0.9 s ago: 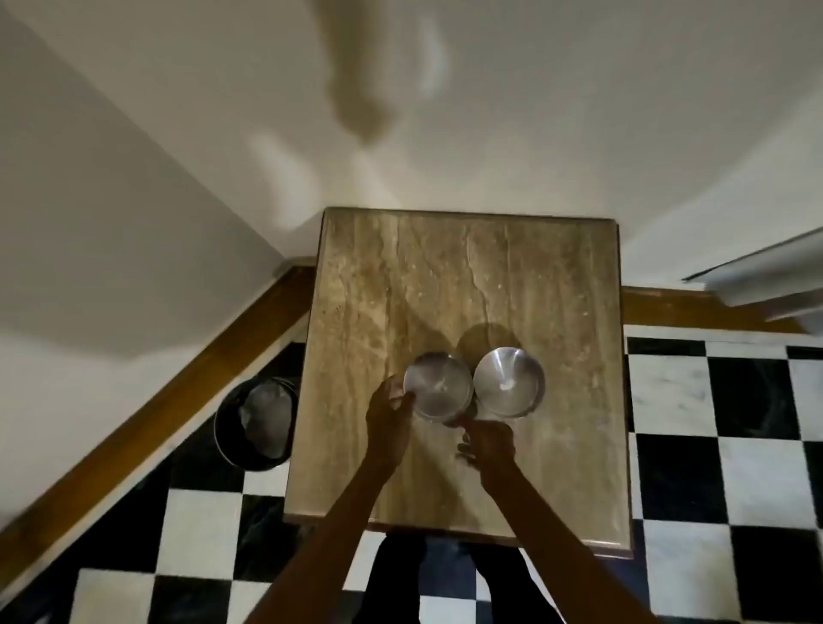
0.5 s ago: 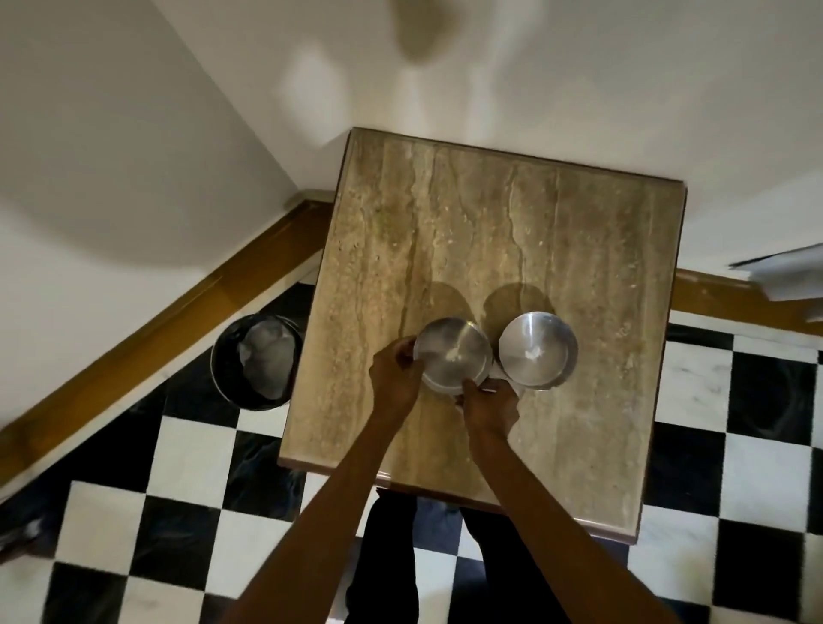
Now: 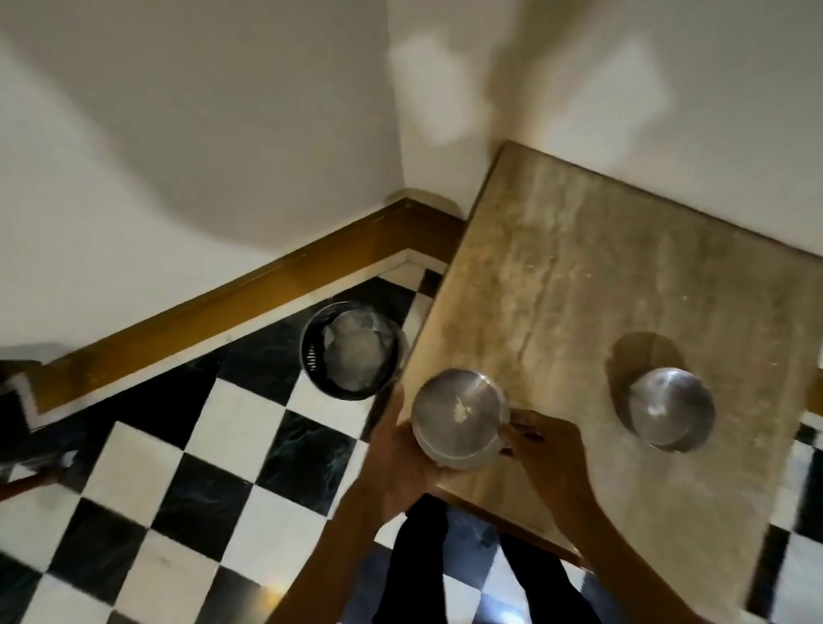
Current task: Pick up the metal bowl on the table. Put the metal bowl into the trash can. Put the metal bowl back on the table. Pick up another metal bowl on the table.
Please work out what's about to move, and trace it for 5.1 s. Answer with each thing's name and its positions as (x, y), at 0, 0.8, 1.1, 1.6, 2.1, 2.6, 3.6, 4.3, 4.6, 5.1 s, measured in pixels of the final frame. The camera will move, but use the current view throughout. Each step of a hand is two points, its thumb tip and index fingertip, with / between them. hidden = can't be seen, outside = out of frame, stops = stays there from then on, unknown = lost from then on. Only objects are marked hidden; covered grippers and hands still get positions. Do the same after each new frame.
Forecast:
round metal bowl: (459, 417) (343, 337) (346, 342) (348, 348) (352, 349) (401, 353) (630, 269) stops
round metal bowl: (670, 409) (670, 409) (670, 409) (670, 409) (670, 409) (670, 409) (670, 409) (612, 420) (457, 404) (344, 344)
left hand: (416, 393)/(458, 401) (363, 341)/(336, 324) (363, 362)/(325, 317) (369, 372)/(333, 324) (370, 373)/(335, 325) (374, 318)/(398, 322) (609, 308)/(607, 302) (583, 406)/(609, 418) (419, 378)/(482, 386) (335, 323)/(341, 333)
right hand: (499, 436)/(494, 433) (349, 327)/(351, 319) (320, 357)/(329, 310) (333, 391)/(334, 333) (339, 394)/(335, 339) (428, 338)/(423, 324) (707, 323)/(700, 316) (670, 431)/(659, 410) (502, 408)/(497, 395) (337, 322)/(336, 307)

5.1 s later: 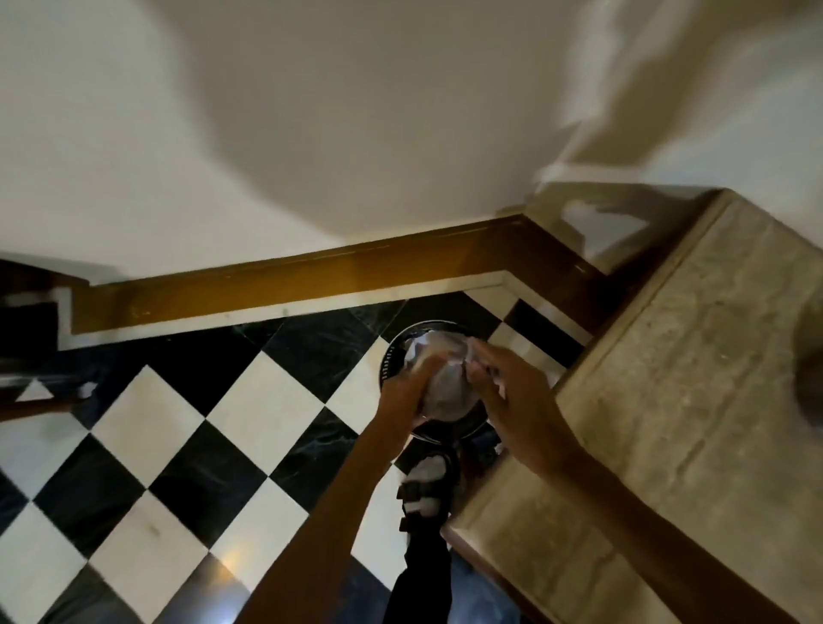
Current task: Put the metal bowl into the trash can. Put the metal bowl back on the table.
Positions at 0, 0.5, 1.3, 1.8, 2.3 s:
round metal bowl: (446, 380) (452, 385) (458, 374) (461, 373) (641, 488)
left hand: (447, 353)/(440, 361) (472, 431)/(434, 343) (480, 421)/(440, 337) (482, 395)/(453, 357) (630, 449)/(638, 484)
right hand: (470, 363)/(465, 339) (434, 419)/(458, 346) (433, 434)/(452, 356) (523, 389)/(535, 340) (725, 524)/(705, 497)

